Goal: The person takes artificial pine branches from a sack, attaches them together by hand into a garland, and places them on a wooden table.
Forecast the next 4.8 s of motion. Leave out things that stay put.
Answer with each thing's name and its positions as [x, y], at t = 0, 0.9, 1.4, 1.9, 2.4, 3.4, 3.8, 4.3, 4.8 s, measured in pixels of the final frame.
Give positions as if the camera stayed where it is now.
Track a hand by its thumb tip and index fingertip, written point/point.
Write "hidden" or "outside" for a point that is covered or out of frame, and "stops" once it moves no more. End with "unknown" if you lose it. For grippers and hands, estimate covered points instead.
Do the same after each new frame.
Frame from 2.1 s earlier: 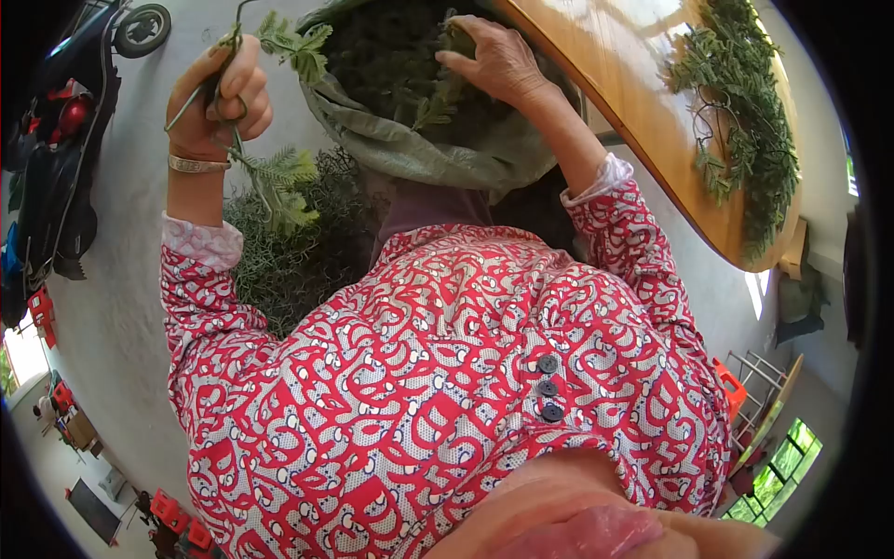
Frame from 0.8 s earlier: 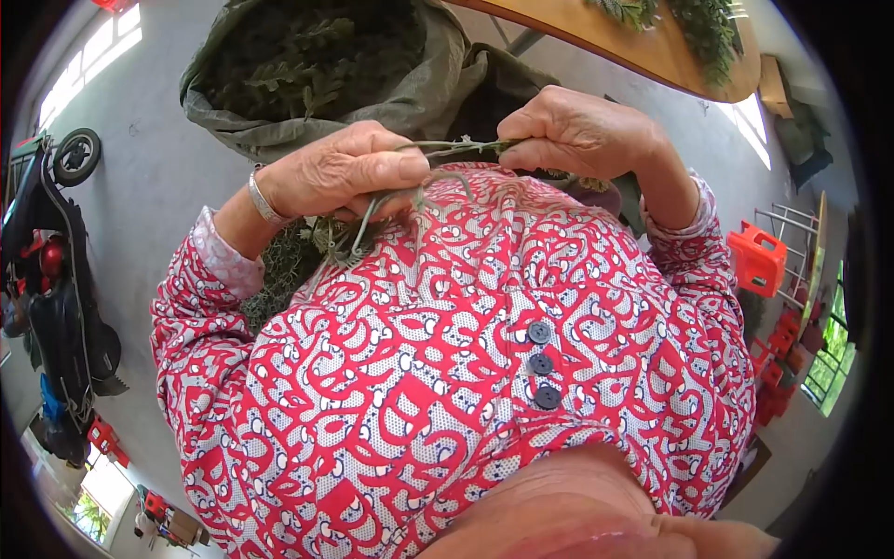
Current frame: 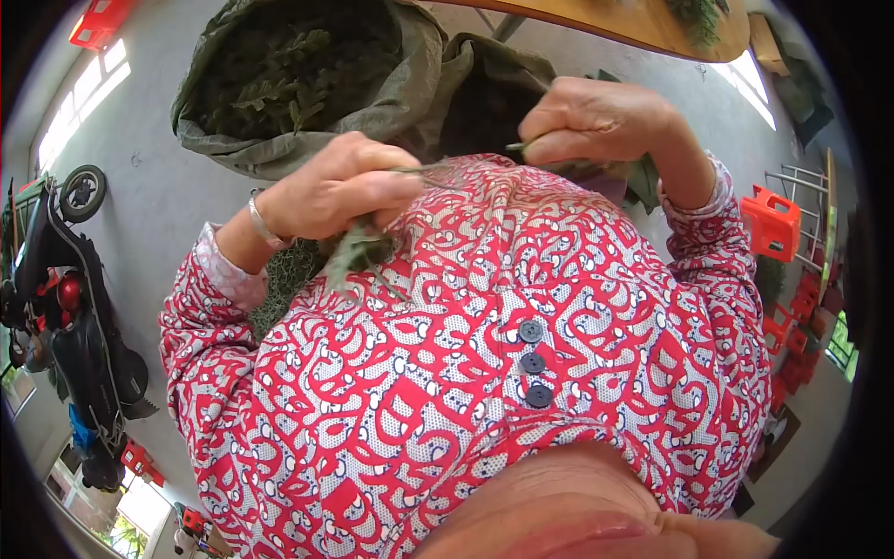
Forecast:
artificial pine branch with wire stem: [377, 217] [383, 85] [412, 60] [399, 53] [422, 108] [254, 128] [256, 215] hidden hidden
left hand: [413, 185]/[379, 207] [323, 3]/[346, 33] outside/[378, 22] outside [409, 82]/[410, 84] [264, 113]/[270, 116] [239, 190]/[258, 192] [256, 278]/[260, 290] [286, 269]/[294, 281]
right hand: [536, 139]/[552, 131] [417, 106]/[421, 85] [462, 75]/[459, 60] [417, 95]/[418, 81] [488, 124]/[495, 112] [535, 115]/[545, 104] [519, 104]/[526, 86] [705, 440]/[684, 422] [735, 521]/[713, 511]

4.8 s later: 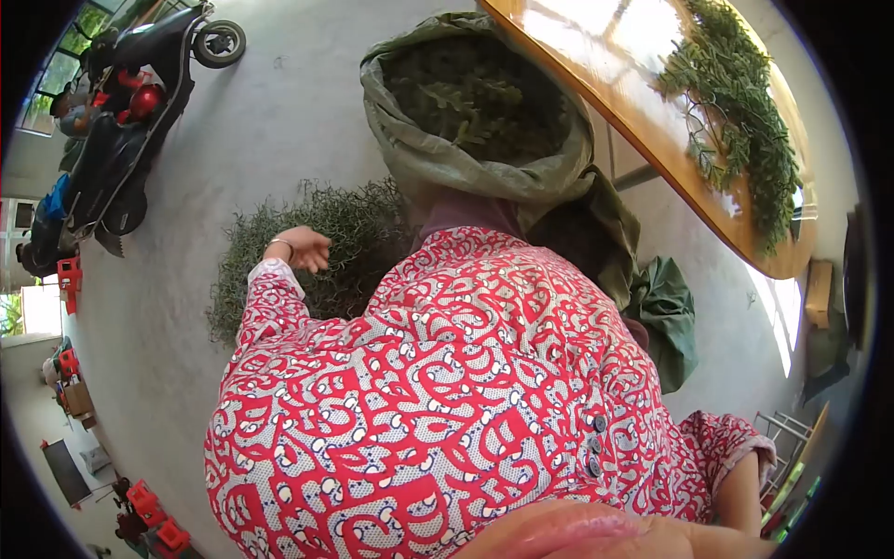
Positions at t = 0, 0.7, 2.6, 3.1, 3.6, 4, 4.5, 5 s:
artificial pine branch with wire stem: hidden hidden [738, 156] [738, 156] [727, 135] [741, 121] [725, 110] [704, 130]
left hand: [328, 241]/[327, 257] [658, 108]/outside unknown
right hand: outside [653, 541]/[644, 527] [698, 374]/[707, 334] [744, 211]/[745, 205] [746, 211]/[744, 210] [741, 211]/[741, 207] [714, 180]/[767, 152] [721, 186]/[718, 159]

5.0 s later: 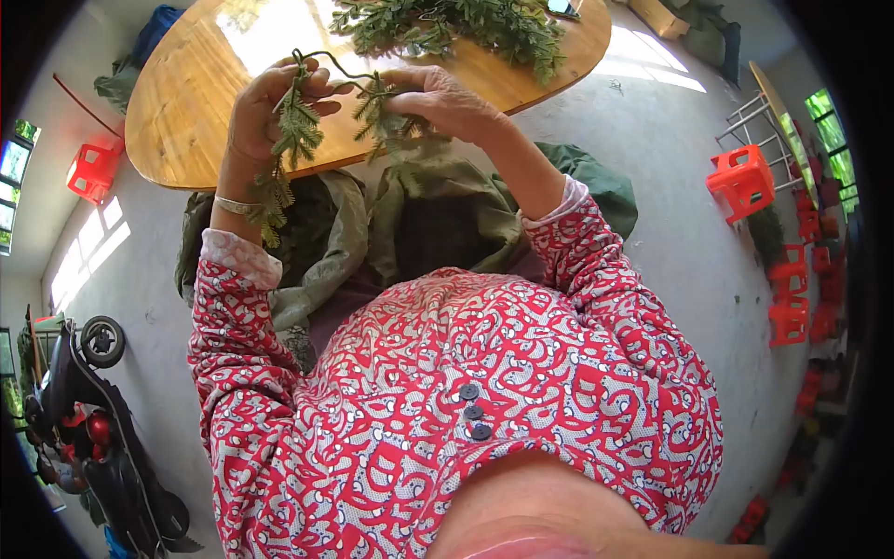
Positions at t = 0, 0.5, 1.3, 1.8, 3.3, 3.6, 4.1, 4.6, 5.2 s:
artificial pine branch with wire stem: [328, 98] [372, 178] [377, 214] [376, 216] [238, 280] [273, 243] [314, 228] [386, 272] [388, 245]
left hand: [279, 74]/[314, 64] [327, 126]/[352, 143] [346, 189]/[342, 210] [358, 200]/[356, 220] [194, 247]/[210, 236] [228, 204]/[247, 195] [265, 174]/[285, 172] [376, 285]/[377, 280] [389, 252]/[382, 261]
right hand: [380, 107]/[368, 92] [394, 166]/[381, 157] [379, 187]/[372, 198] [374, 224]/[366, 217] [271, 272]/[262, 243] [297, 245]/[300, 246] [348, 249]/[349, 243] [414, 285]/[420, 274] [416, 274]/[409, 257]

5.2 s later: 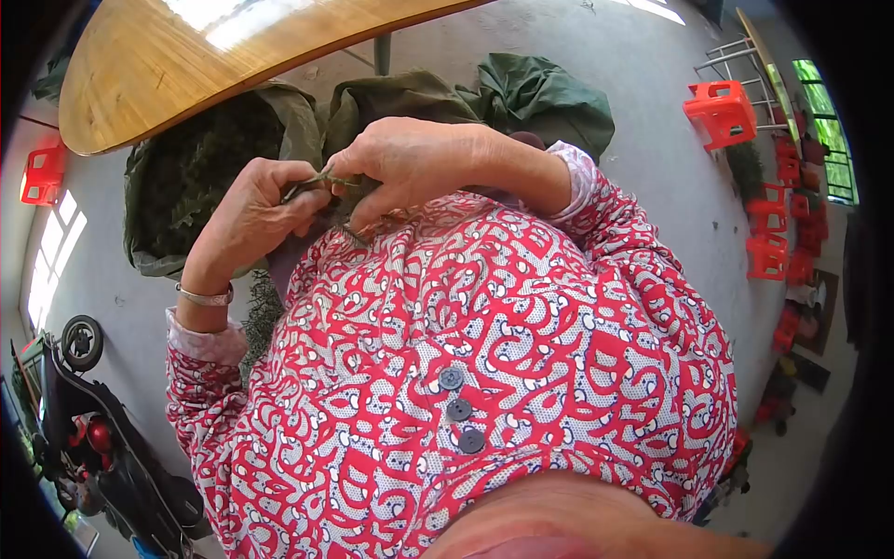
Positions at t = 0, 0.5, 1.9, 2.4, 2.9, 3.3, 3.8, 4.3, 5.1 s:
artificial pine branch with wire stem: [328, 184] [368, 240] hidden hidden hidden hidden hidden hidden hidden
left hand: [328, 196]/[320, 209] [343, 253]/[343, 254] [217, 5]/outside outside unknown
right hand: [366, 220]/[355, 197] [404, 241]/[421, 227] [421, 176]/[424, 172] [411, 181]/[415, 178] [398, 144]/[396, 137] outside outside outside outside

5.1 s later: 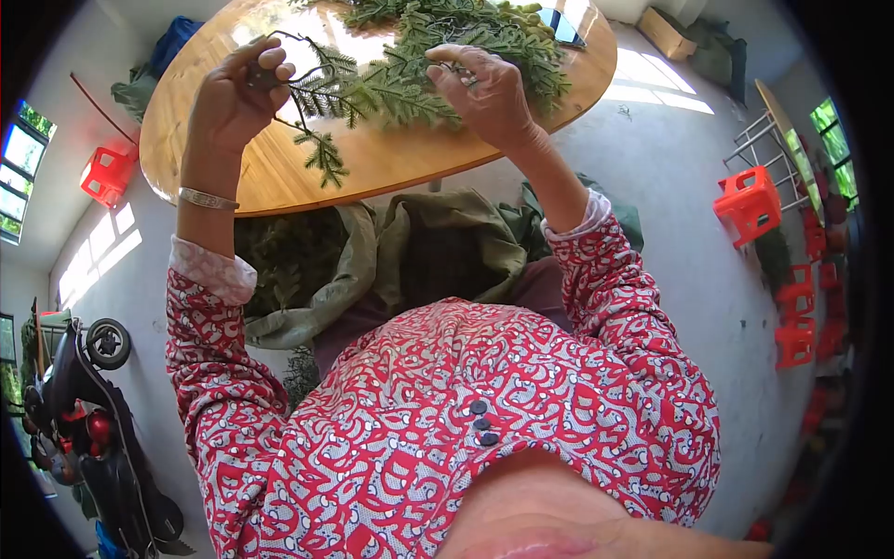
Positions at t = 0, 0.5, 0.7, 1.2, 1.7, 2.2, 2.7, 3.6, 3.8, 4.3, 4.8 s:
artificial pine branch with wire stem: [321, 98] [359, 146] [369, 164] [367, 187] [386, 252] [387, 326] [230, 393] [305, 285] [328, 271] [402, 308] [234, 352]
pile of artificial pine branches: [454, 56] [453, 109] stops
left hand: [258, 41]/[280, 41] [299, 81]/[321, 90] [305, 107]/[327, 116] [333, 149]/[354, 162] [365, 254]/[363, 213] [377, 337]/[368, 339] [201, 344]/[215, 364] [252, 244]/[269, 240] [252, 233]/[272, 225] [373, 269]/[376, 301] [223, 326]/[233, 336]
right hand: [428, 81]/[432, 54] [409, 158]/[407, 145] [421, 181]/[415, 165] [392, 197]/[379, 177] [389, 248]/[386, 232] [411, 325]/[426, 306] [436, 278]/[464, 272] [343, 310]/[321, 276] [353, 286]/[343, 284] [425, 313]/[438, 302] [524, 265]/[544, 265]

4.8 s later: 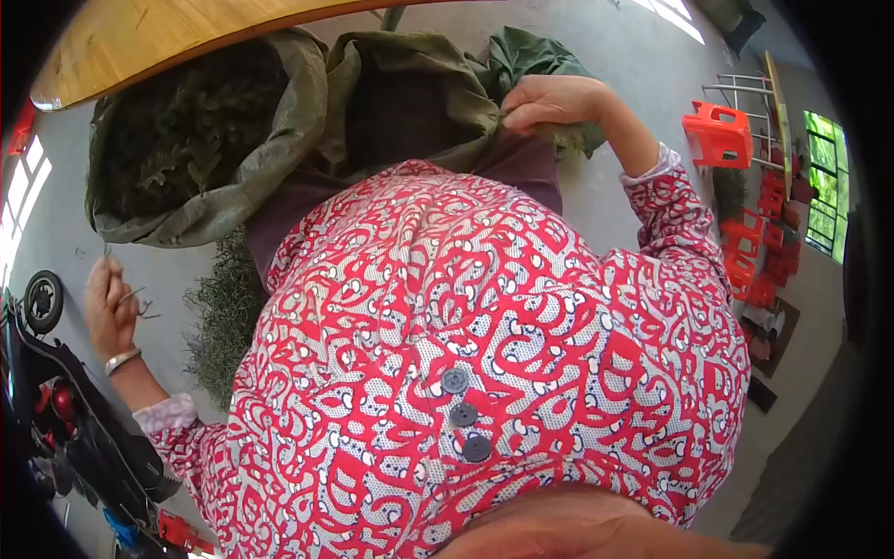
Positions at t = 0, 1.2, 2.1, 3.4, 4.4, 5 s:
right hand: [501, 130]/[526, 134] [403, 140]/[406, 135] [426, 10]/outside unknown

